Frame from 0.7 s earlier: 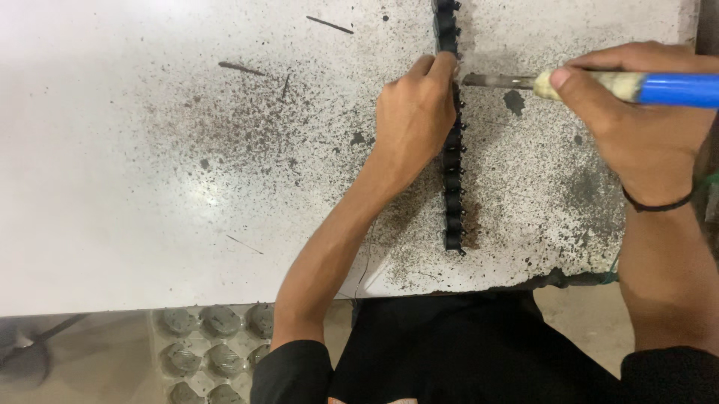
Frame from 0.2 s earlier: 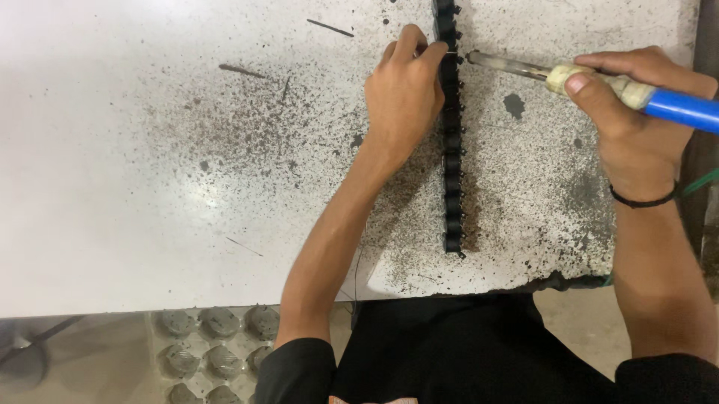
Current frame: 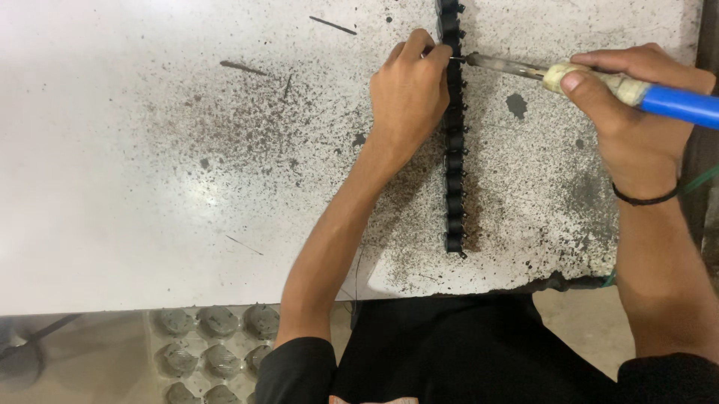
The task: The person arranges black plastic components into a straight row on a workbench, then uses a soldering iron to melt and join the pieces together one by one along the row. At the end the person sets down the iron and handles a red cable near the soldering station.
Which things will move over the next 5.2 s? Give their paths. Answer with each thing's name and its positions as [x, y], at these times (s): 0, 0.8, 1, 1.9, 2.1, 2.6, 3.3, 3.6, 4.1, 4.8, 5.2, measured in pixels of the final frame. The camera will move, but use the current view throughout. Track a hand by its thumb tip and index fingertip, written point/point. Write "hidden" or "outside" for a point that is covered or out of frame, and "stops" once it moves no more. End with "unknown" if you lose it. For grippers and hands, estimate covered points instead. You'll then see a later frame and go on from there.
soldering iron with blue and cream handle: [599, 85] [594, 60] [612, 56] [598, 39] [598, 25] [616, 27] [598, 10] outside outside outside outside
thin solder wire: [358, 260] [369, 241] [358, 251] [372, 224] [373, 223] [362, 241] [369, 223] [371, 228] [374, 206] [360, 184] [338, 182]
left hand: [432, 66]/[445, 52] [452, 51]/[451, 43] [438, 32]/[438, 28] [439, 42]/[449, 29] [441, 43]/[451, 29] outside [437, 12]/[444, 3] [441, 8]/[449, 1] [444, 7]/outside [402, 1]/outside outside/[390, 0]
right hand: [583, 89]/[582, 70] [568, 51]/[571, 48] [586, 50]/[587, 46] [579, 36]/[579, 25] [577, 23]/[580, 15] [595, 25]/[594, 10] [575, 16]/[577, 3] [572, 4]/outside outside outside outside

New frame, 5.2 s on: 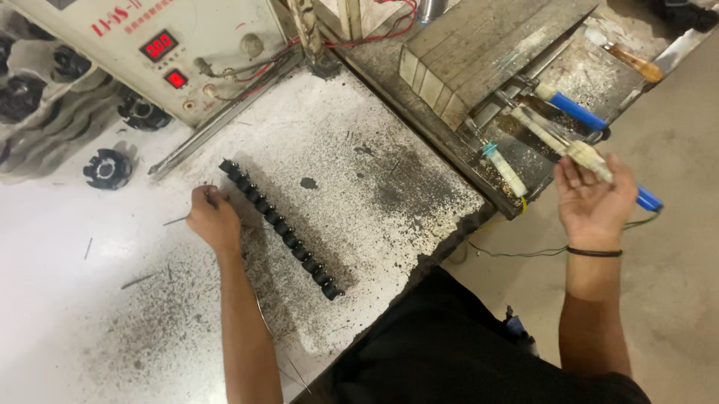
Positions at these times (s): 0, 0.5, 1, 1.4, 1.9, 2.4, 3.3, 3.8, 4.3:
soldering iron with blue and cream handle: [590, 160] [510, 143] stops
thin solder wire: [261, 312] [254, 309] [290, 373] [317, 349] [361, 312] [414, 266] [388, 297] hidden hidden
red cable: [376, 34] [376, 34] [376, 34] outside outside outside [370, 245] [405, 251] [413, 253]
left hand: [212, 186]/[214, 187] [209, 198]/[212, 197] [252, 287]/[258, 277] [370, 290]/[375, 269] [347, 314]/[352, 299] [434, 304]/[429, 272] [424, 333]/[408, 325] [456, 316]/[444, 305] [459, 310]/[452, 298]
right hand: [614, 159]/[591, 152] [512, 81]/[505, 81] [372, 10]/outside outside outside [553, 118]/[554, 91] [535, 178]/[531, 165] unknown

